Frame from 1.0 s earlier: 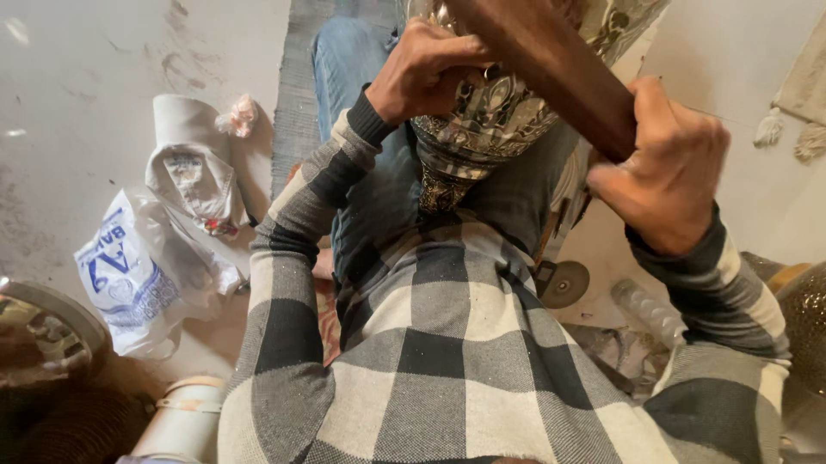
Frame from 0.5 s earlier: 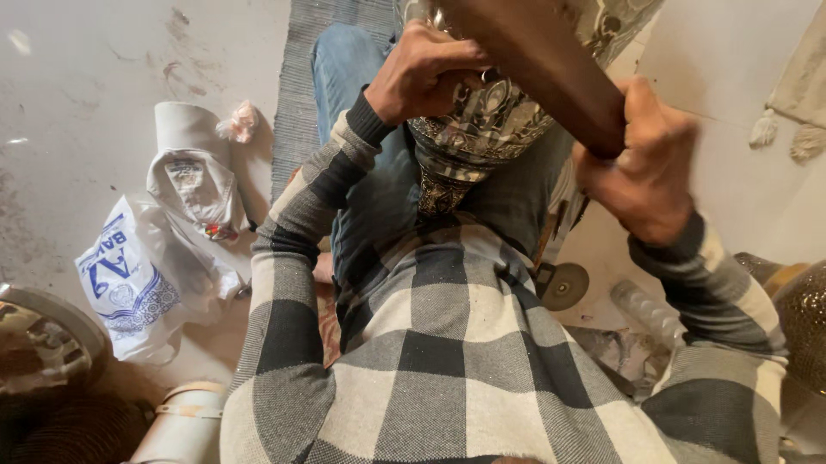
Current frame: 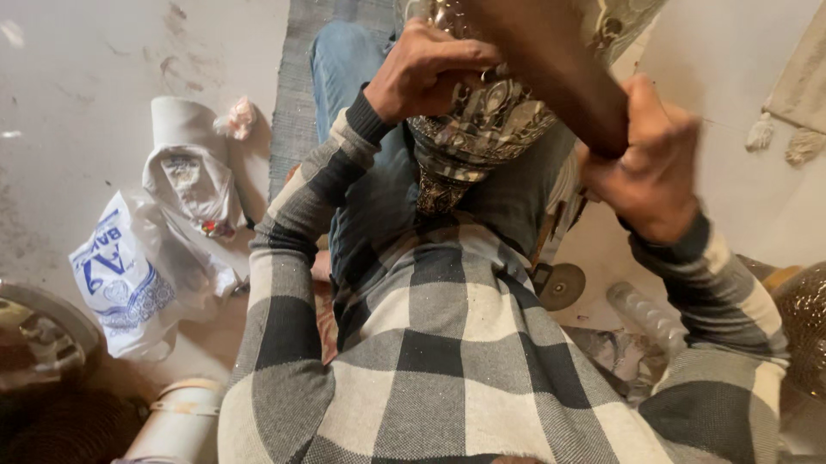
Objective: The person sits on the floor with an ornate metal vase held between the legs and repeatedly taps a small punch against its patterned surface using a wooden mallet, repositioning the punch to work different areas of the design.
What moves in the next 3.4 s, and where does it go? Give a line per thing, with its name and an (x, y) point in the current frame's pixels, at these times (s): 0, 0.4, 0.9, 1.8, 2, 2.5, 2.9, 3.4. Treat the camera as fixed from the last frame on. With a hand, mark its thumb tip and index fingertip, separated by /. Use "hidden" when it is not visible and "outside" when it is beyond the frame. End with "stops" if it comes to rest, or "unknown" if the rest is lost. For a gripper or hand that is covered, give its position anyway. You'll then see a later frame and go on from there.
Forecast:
dark wooden mallet: (555, 64) (575, 63) (619, 59) (601, 57) (574, 57) (574, 57) (564, 55) (578, 58)
small metal punch: (494, 72) (502, 66) (502, 64) (505, 65) (507, 65) (506, 69) (504, 70) (512, 62)
right hand: (587, 144)/(613, 124) (591, 137)/(620, 117) (589, 125)/(618, 108) (594, 135)/(631, 109) (590, 125)/(626, 111) (578, 115)/(612, 112) (582, 130)/(615, 116) (570, 124)/(602, 107)

